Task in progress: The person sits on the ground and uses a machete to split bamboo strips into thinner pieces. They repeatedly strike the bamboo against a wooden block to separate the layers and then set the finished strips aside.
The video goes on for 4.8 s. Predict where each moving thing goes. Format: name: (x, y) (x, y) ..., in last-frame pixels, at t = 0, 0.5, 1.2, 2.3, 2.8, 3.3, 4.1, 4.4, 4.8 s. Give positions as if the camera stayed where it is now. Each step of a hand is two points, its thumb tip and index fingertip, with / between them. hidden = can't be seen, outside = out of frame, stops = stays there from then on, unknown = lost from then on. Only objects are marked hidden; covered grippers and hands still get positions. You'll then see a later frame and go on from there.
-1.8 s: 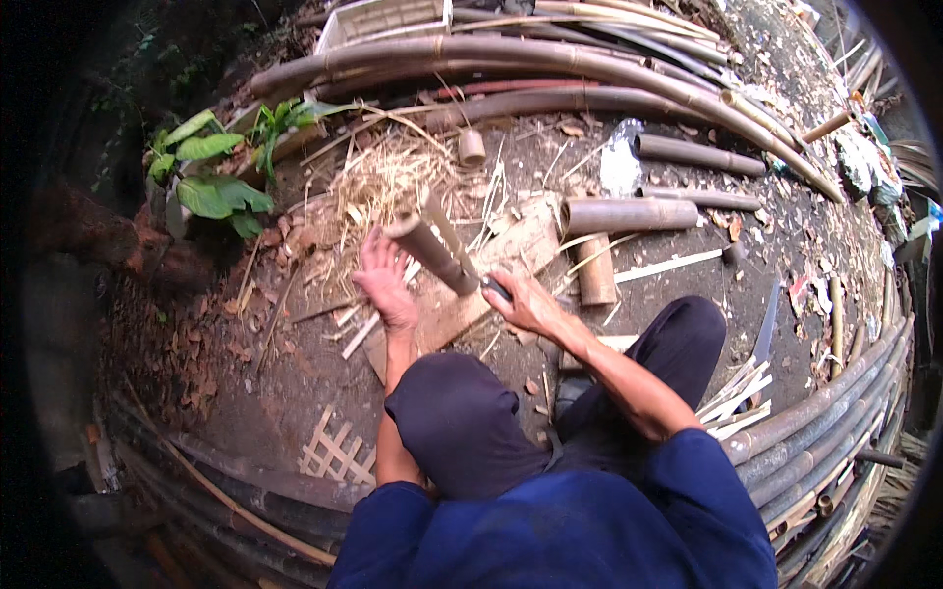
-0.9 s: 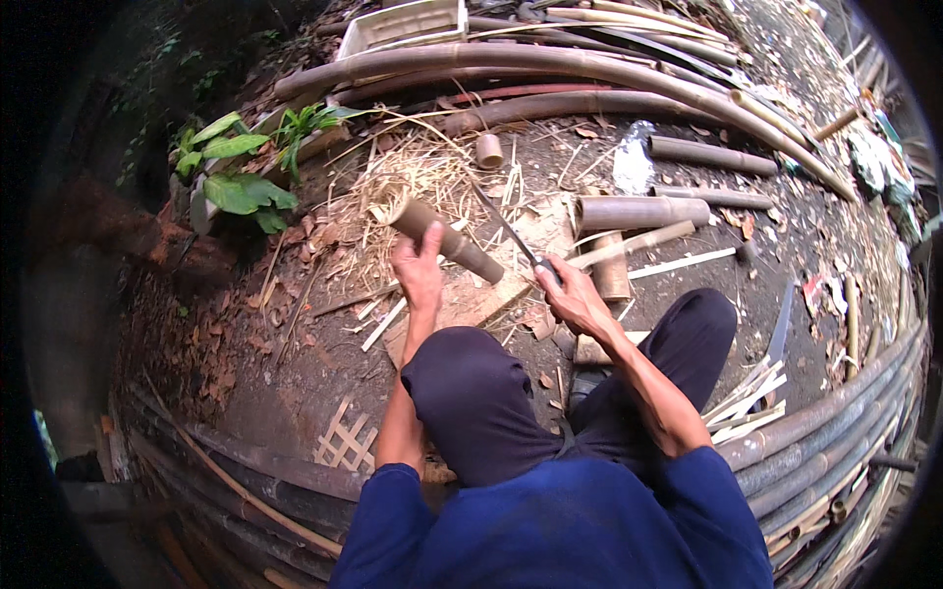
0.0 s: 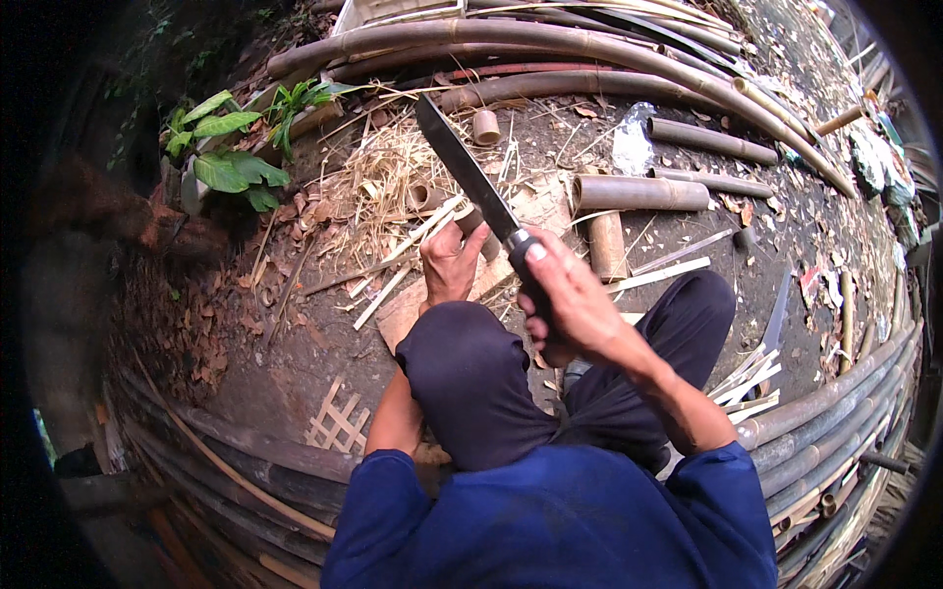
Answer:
machete with black handle: (480, 191) (466, 178) (446, 194) (482, 276) (570, 215) (515, 226) (441, 256) (458, 252) (478, 282)
bamboo strip with brown skin: (474, 230) (473, 221) (434, 207) (464, 283) (429, 287) (409, 208) (425, 238) (440, 243) (434, 247)
pale split bamboo strip: hidden hidden hidden (500, 187) (539, 177) stops
left hand: (485, 227)/(472, 227) (481, 215)/(472, 221) (412, 21)/(396, 31) (439, 307)/(454, 315) (406, 330)/(408, 309) (423, 218)/(414, 216) (342, 208)/(364, 219) (345, 222)/(367, 235) (328, 227)/(354, 236)
right hand: (529, 253)/(512, 240) (519, 265)/(519, 225) (500, 260)/(495, 214) (511, 287)/(508, 285) (578, 226)/(569, 234) (517, 281)/(523, 273) (459, 305)/(470, 292) (476, 308)/(480, 301) (488, 316)/(494, 304)

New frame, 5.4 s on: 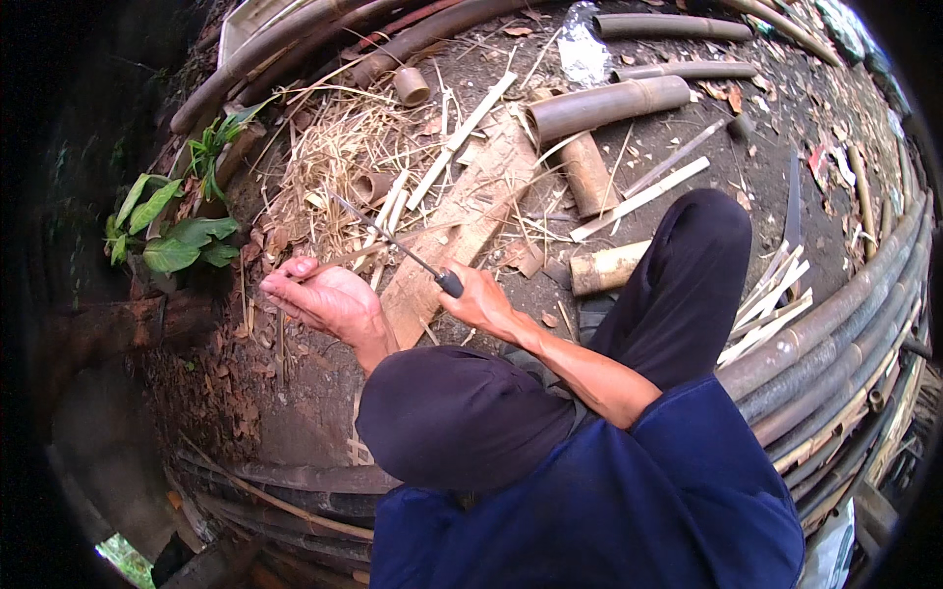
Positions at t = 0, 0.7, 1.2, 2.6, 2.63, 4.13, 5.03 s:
machete with black handle: (401, 247) (401, 245) (427, 248) (464, 237) (464, 232) (421, 233) (451, 240)
bamboo strip with brown skin: (368, 252) (365, 250) (368, 245) (340, 244) (339, 241) (357, 247) (353, 256)
left hand: (259, 287)/(289, 282) (252, 277)/(283, 277) (254, 271)/(284, 271) (262, 242)/(269, 235) (256, 246)/(265, 239) (246, 282)/(273, 261) (247, 279)/(271, 270)
right hand: (436, 302)/(434, 285) (447, 290)/(449, 279) (465, 292)/(468, 281) (485, 284)/(493, 260) (482, 281)/(492, 257) (449, 273)/(463, 279) (466, 268)/(476, 272)

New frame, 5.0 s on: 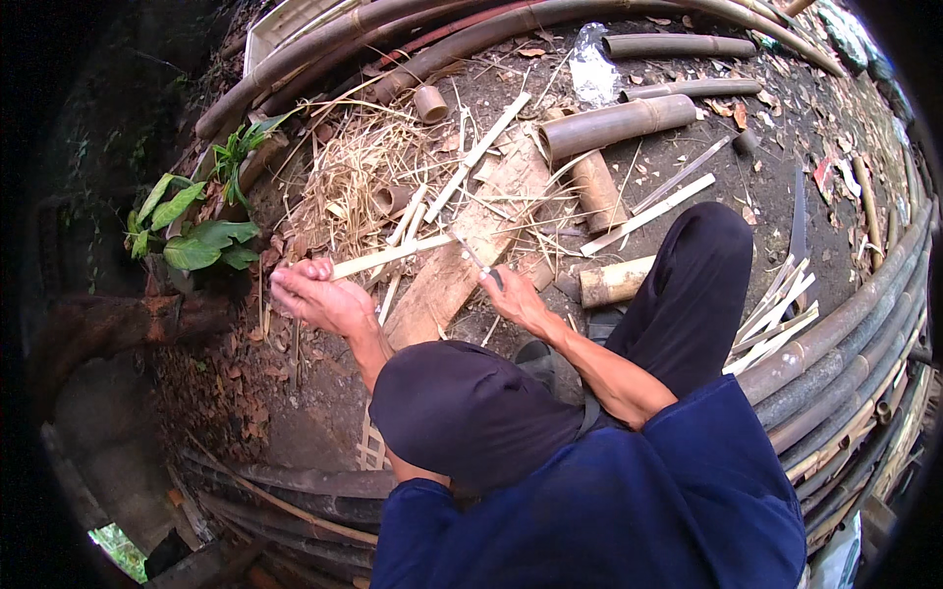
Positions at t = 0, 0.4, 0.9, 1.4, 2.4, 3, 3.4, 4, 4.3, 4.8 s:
machete with black handle: (469, 250) (419, 248) (390, 269) (416, 251) (485, 243) (469, 256) (440, 262) (481, 257) (485, 258) (476, 264)
bamboo strip with brown skin: (376, 259) (394, 260) (392, 265) (395, 258) (385, 267) (398, 287) (396, 294) (382, 295) (316, 267) (363, 291)
left hand: (274, 275)/(297, 268) (297, 277)/(323, 280) (301, 276)/(325, 281) (286, 275)/(320, 285) (268, 307)/(293, 290) (288, 346)/(324, 335) (296, 346)/(331, 335) (409, 270)/(380, 264) (329, 265)/(327, 252) (354, 281)/(366, 276)
right hand: (482, 277)/(492, 282) (445, 290)/(456, 290) (451, 288)/(462, 290) (447, 287)/(461, 289) (505, 273)/(513, 276) (491, 296)/(495, 284) (479, 296)/(482, 284) (501, 297)/(505, 287) (503, 297)/(508, 284) (485, 299)/(500, 280)

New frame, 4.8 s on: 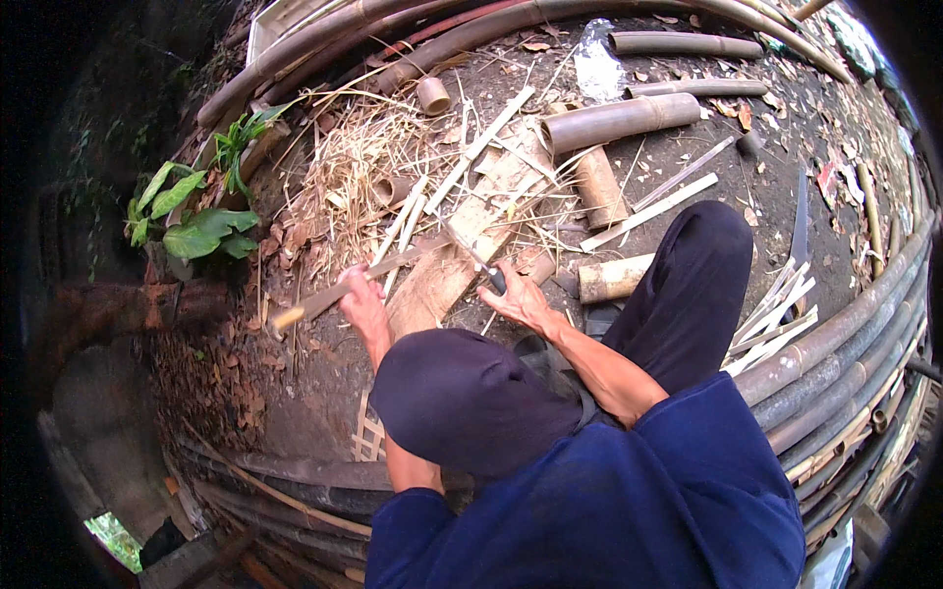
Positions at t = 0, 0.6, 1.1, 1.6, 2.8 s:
machete with black handle: (474, 256) (406, 255) (465, 255) (420, 253) (435, 188)
bamboo strip with brown skin: (361, 281) (364, 290) (364, 288) (365, 294) (360, 241)
left hand: (352, 271)/(364, 266) (358, 280)/(368, 276) (358, 281)/(367, 276) (358, 288)/(367, 280) (323, 230)/(324, 216)
right hand: (482, 291)/(498, 272) (466, 298)/(470, 288) (481, 290)/(485, 280) (473, 295)/(475, 283) (483, 259)/(487, 226)

